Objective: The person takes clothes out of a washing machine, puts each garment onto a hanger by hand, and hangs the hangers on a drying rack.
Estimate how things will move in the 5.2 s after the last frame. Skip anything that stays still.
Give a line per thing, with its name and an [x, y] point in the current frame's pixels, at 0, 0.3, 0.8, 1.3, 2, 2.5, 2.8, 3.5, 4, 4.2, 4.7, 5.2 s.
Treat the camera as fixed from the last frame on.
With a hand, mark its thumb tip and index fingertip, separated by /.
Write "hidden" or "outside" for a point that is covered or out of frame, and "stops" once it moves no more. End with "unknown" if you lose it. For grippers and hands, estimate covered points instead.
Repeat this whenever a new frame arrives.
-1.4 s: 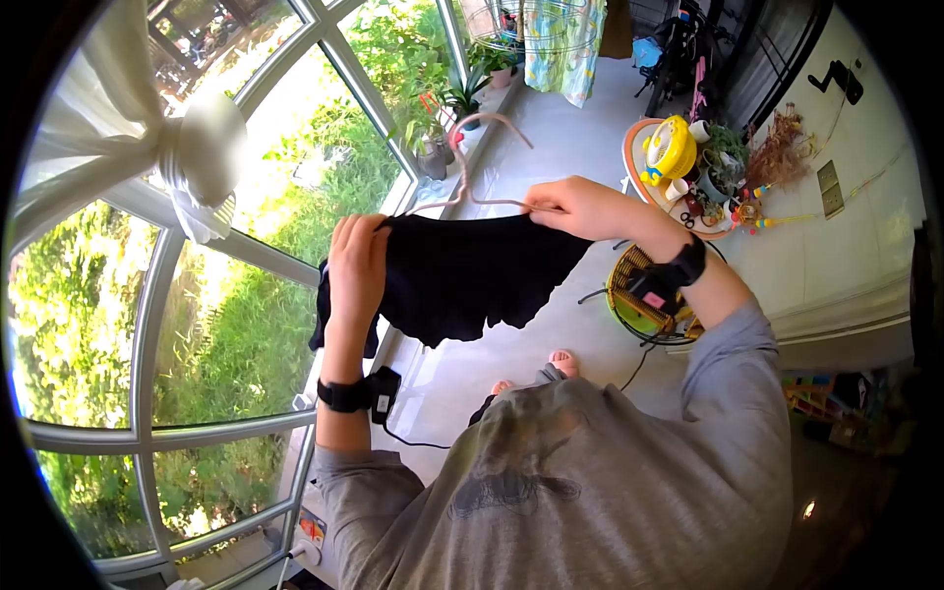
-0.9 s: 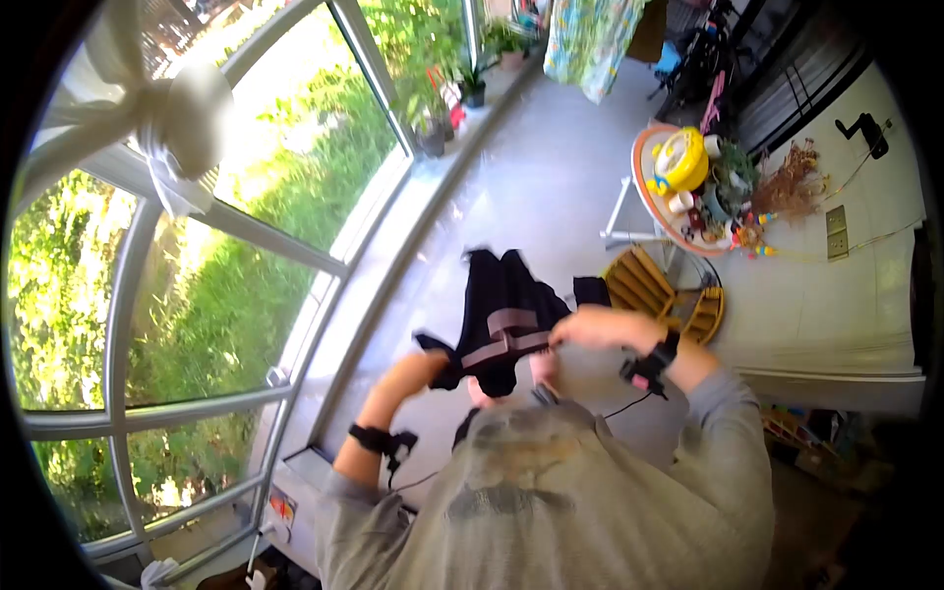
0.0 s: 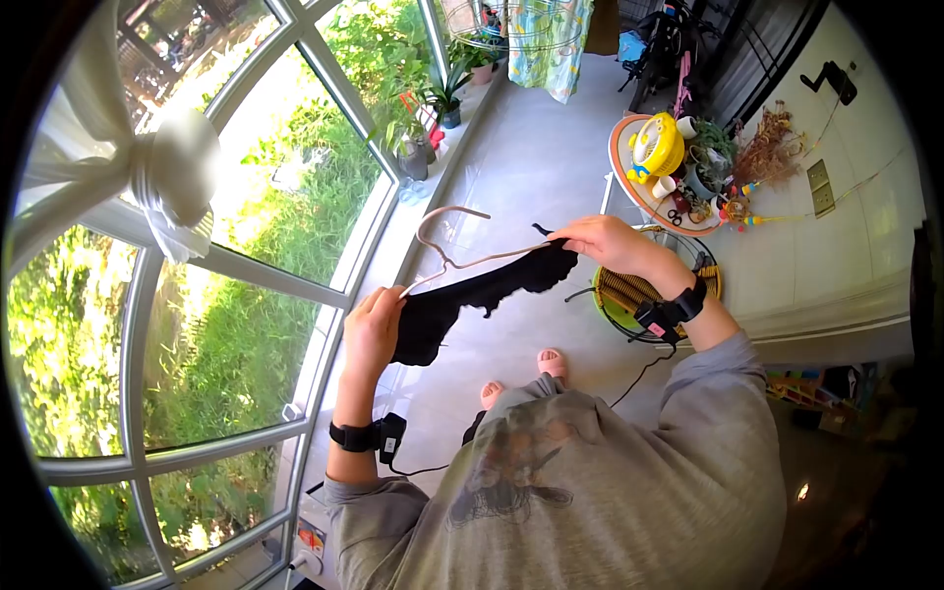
dark navy shirt: [469, 292] [442, 287] [470, 265] [497, 343] [485, 261] [551, 132] [581, 104] [612, 42] outside outside outside outside
pink wire hanger: [448, 264] [436, 223] [440, 183] [480, 294] [465, 217] [489, 87] [570, 89] outside outside outside outside outside
left hand: [400, 296]/[400, 293] [382, 263]/[379, 258] [332, 255]/[333, 250] [438, 333]/[442, 334] [424, 238]/[429, 236] [466, 98]/[470, 102] [555, 105]/[556, 106] [612, 10]/outside outside outside outside outside
right hand: [568, 244]/[553, 231] [512, 217]/[504, 206] [529, 184]/[523, 170] [539, 287]/[533, 280] [558, 217]/[554, 210] [603, 99]/[603, 87] [572, 127]/[571, 128] [631, 44]/[634, 40] outside outside outside outside

